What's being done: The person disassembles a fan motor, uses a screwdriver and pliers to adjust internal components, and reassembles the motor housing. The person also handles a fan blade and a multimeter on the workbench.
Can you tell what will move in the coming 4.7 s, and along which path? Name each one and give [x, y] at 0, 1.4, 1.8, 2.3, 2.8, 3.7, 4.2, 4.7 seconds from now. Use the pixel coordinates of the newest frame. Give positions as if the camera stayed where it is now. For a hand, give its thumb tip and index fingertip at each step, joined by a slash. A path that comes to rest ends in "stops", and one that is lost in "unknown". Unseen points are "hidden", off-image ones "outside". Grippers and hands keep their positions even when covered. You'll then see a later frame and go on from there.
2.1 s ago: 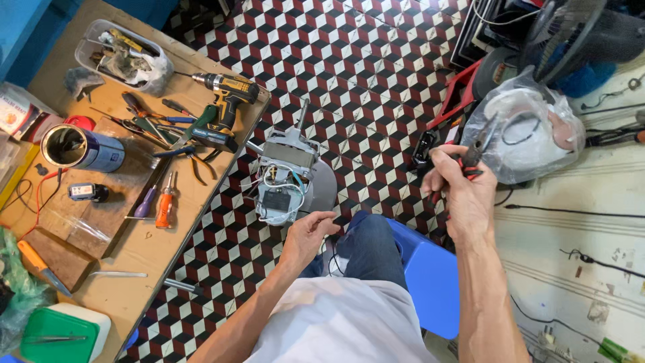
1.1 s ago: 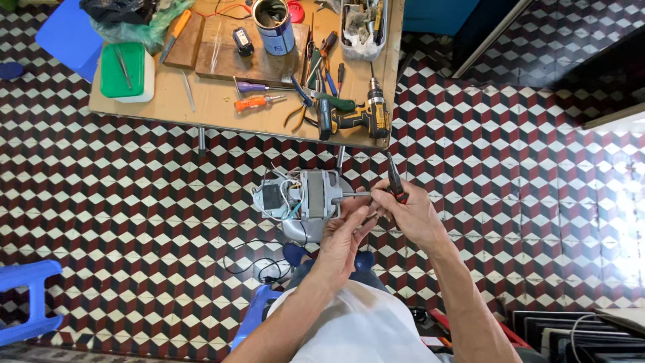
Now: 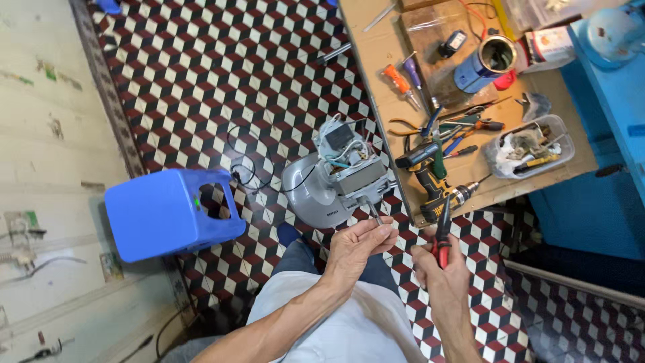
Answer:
red-and-black needle-nose pliers: [442, 234] [373, 170] [371, 164] [358, 178] [368, 167] [373, 167] [385, 177] [386, 171]
grey pedestal fan with exposed motor: [346, 171] [317, 137] [318, 136] [318, 138] [320, 136] [320, 135] [317, 144] [317, 142]
left hand: [383, 227]/[391, 221] [351, 190]/[348, 179] [351, 191]/[344, 182] [352, 192]/[341, 178] [352, 191]/[338, 178] [347, 186]/[339, 181] [341, 198]/[340, 185] [347, 198]/[341, 183]
right hand: [419, 249]/[427, 231] [381, 185]/[371, 162] [383, 177]/[375, 150] [373, 186]/[362, 160] [375, 180]/[359, 163] [385, 178]/[382, 171] [399, 191]/[401, 196] [401, 181]/[408, 189]

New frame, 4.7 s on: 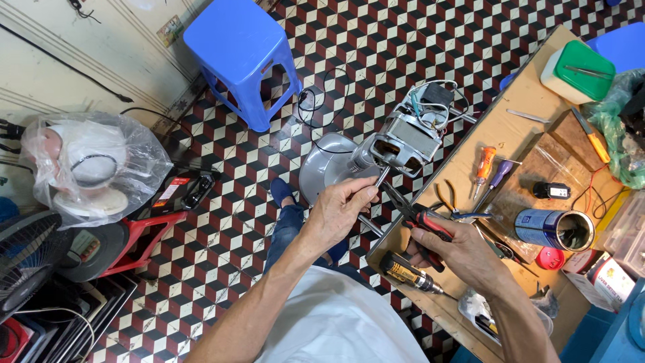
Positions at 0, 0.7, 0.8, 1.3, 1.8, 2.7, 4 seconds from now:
red-and-black needle-nose pliers: [415, 214] [423, 212] [424, 212] [424, 210] [427, 211] [461, 247] [536, 302]
grey pedestal fan with exposed motor: [399, 140] [400, 141] [400, 141] [396, 141] [393, 141] [399, 155] [312, 143]
left hand: [373, 191]/[381, 180] [372, 187]/[380, 188] [372, 186]/[379, 190] [382, 184]/[383, 190] [382, 184]/[384, 188] [370, 193]/[377, 197] [277, 184]/[274, 193]
right hand: [417, 231]/[412, 244] [426, 225]/[428, 246] [426, 224]/[429, 245] [429, 224]/[430, 240] [429, 224]/[435, 242] [454, 257]/[455, 280] [525, 298]/[520, 301]

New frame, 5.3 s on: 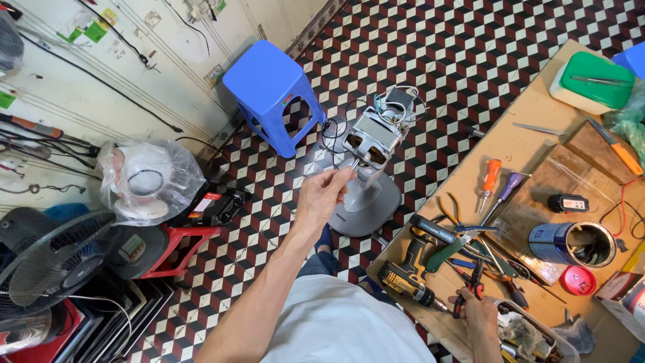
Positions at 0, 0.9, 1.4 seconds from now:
red-and-black needle-nose pliers: [472, 286] [464, 282] [449, 289]
grey pedestal fan with exposed motor: [373, 146] [369, 152] [358, 158]
left hand: [347, 170]/[355, 179] [339, 174]/[347, 182] [321, 187]/[324, 189]
right hand: [464, 286]/[455, 292] [453, 285]/[447, 296] [437, 290]/[439, 305]

